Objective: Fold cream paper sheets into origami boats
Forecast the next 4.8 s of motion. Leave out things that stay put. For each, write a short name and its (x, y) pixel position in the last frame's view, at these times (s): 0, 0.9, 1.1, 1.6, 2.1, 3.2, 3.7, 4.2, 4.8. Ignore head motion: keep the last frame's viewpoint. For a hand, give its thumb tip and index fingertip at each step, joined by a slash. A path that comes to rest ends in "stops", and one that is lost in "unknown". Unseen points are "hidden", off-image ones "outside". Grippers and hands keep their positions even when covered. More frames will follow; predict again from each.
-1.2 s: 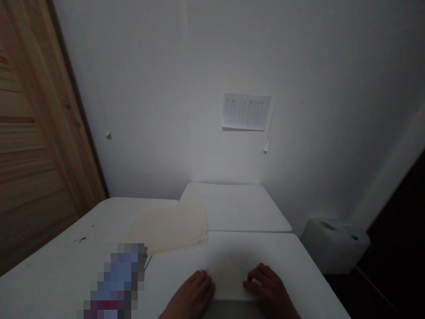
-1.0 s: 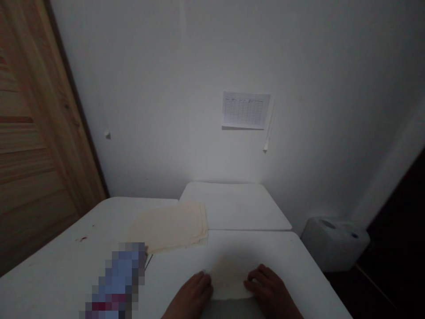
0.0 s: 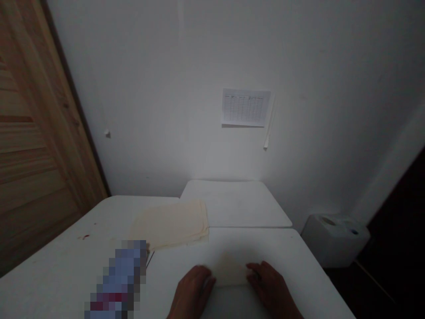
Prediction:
left hand: (212, 278)/(212, 279) (211, 274)/(213, 279) (211, 274)/(214, 279) (212, 275)/(214, 278) (211, 275)/(214, 280) (217, 300)/(222, 293) (213, 291)/(224, 287) (212, 289)/(226, 267) (216, 288)/(218, 295)
right hand: (251, 275)/(247, 268) (252, 274)/(246, 263) (236, 291)/(229, 286) (228, 298)/(224, 285) (230, 297)/(224, 287) (230, 300)/(224, 289) (237, 293)/(230, 288) (241, 283)/(231, 267) (242, 284)/(229, 279)

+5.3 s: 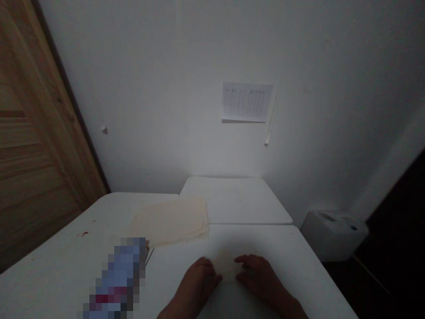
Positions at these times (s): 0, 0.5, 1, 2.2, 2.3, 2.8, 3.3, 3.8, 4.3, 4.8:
left hand: (217, 276)/(215, 286) (214, 272)/(215, 277) (214, 272)/(216, 276) (222, 287)/(229, 283) (222, 287)/(228, 283) (222, 285)/(227, 285) (222, 289)/(226, 288) (223, 286)/(226, 289) stops
right hand: (242, 276)/(235, 263) (241, 275)/(236, 252) (241, 274)/(236, 252) (241, 273)/(235, 252) (241, 273)/(235, 252) (240, 273)/(237, 254) (240, 273)/(237, 254) (242, 272)/(236, 260) (244, 286)/(233, 282) (264, 291)/(251, 277)

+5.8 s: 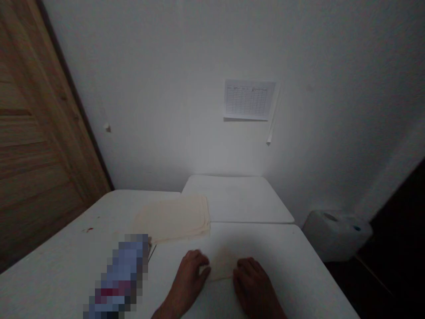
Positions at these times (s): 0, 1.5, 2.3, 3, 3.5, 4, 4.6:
left hand: (207, 267)/(208, 267) (204, 263)/(209, 266) (206, 305)/(220, 278) unknown
right hand: (239, 278)/(233, 277) (227, 284)/(222, 281) (226, 281)/(220, 278) (228, 283)/(222, 281) (228, 281)/(222, 281) (256, 281)/(244, 270) (258, 273)/(252, 263)

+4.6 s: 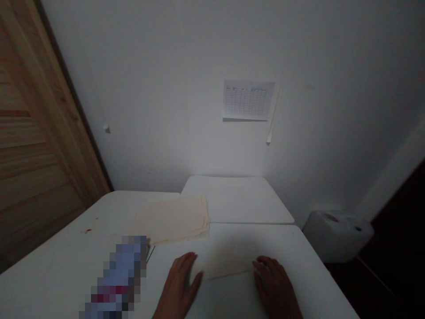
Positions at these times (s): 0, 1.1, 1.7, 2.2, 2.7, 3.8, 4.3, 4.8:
folded cream paper sheet: (226, 263) (222, 257) (223, 256) (227, 272) (219, 273) stops
left hand: (199, 274)/(199, 257) (203, 268)/(205, 268) (199, 269)/(204, 255) (199, 278)/(208, 281) (204, 286)/(209, 291) (204, 279)/(208, 284) (200, 283)/(206, 278) (195, 298)/(203, 283)
right hand: (258, 275)/(252, 265) (248, 264)/(243, 267) (248, 266)/(242, 257) (254, 271)/(243, 273) (230, 287)/(223, 283) (217, 298)/(217, 294) (215, 301)/(213, 292) (214, 301)/(213, 293)

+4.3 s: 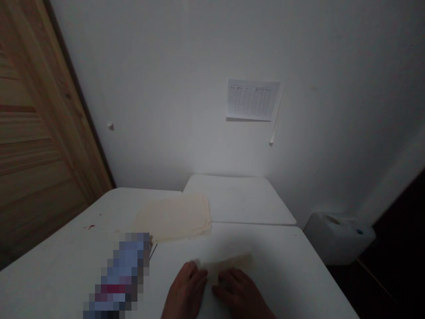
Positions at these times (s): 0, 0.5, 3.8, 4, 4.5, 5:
left hand: (202, 281)/(208, 277) (196, 297)/(205, 282) unknown
right hand: (216, 300)/(214, 291) (215, 300)/(214, 292) (217, 299)/(216, 290) (218, 297)/(215, 290) (232, 288)/(223, 282) (246, 267)/(239, 253)

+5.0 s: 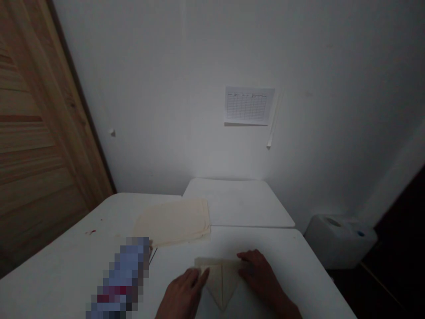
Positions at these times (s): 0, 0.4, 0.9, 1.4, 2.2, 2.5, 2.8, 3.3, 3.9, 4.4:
folded cream paper sheet: (222, 277) (225, 269) (225, 264) (226, 263) (227, 263) (227, 263) (227, 263) (223, 267) stops
left hand: (193, 293)/(211, 273) (231, 304)/(231, 287) (238, 286)/(239, 285) (241, 282)/(239, 287) (239, 276)/(239, 280) (239, 274)/(239, 278) (237, 274)/(239, 278) (236, 290)/(241, 289) (231, 296)/(245, 286) (231, 295)/(244, 288)
right hand: (245, 270)/(238, 257) (245, 268)/(237, 257) (245, 265)/(240, 247) (253, 266)/(248, 252) (258, 289)/(244, 277) (258, 291)/(243, 277) (259, 292)/(244, 277) (258, 286)/(246, 272) (257, 291)/(240, 280) (258, 285)/(247, 273)

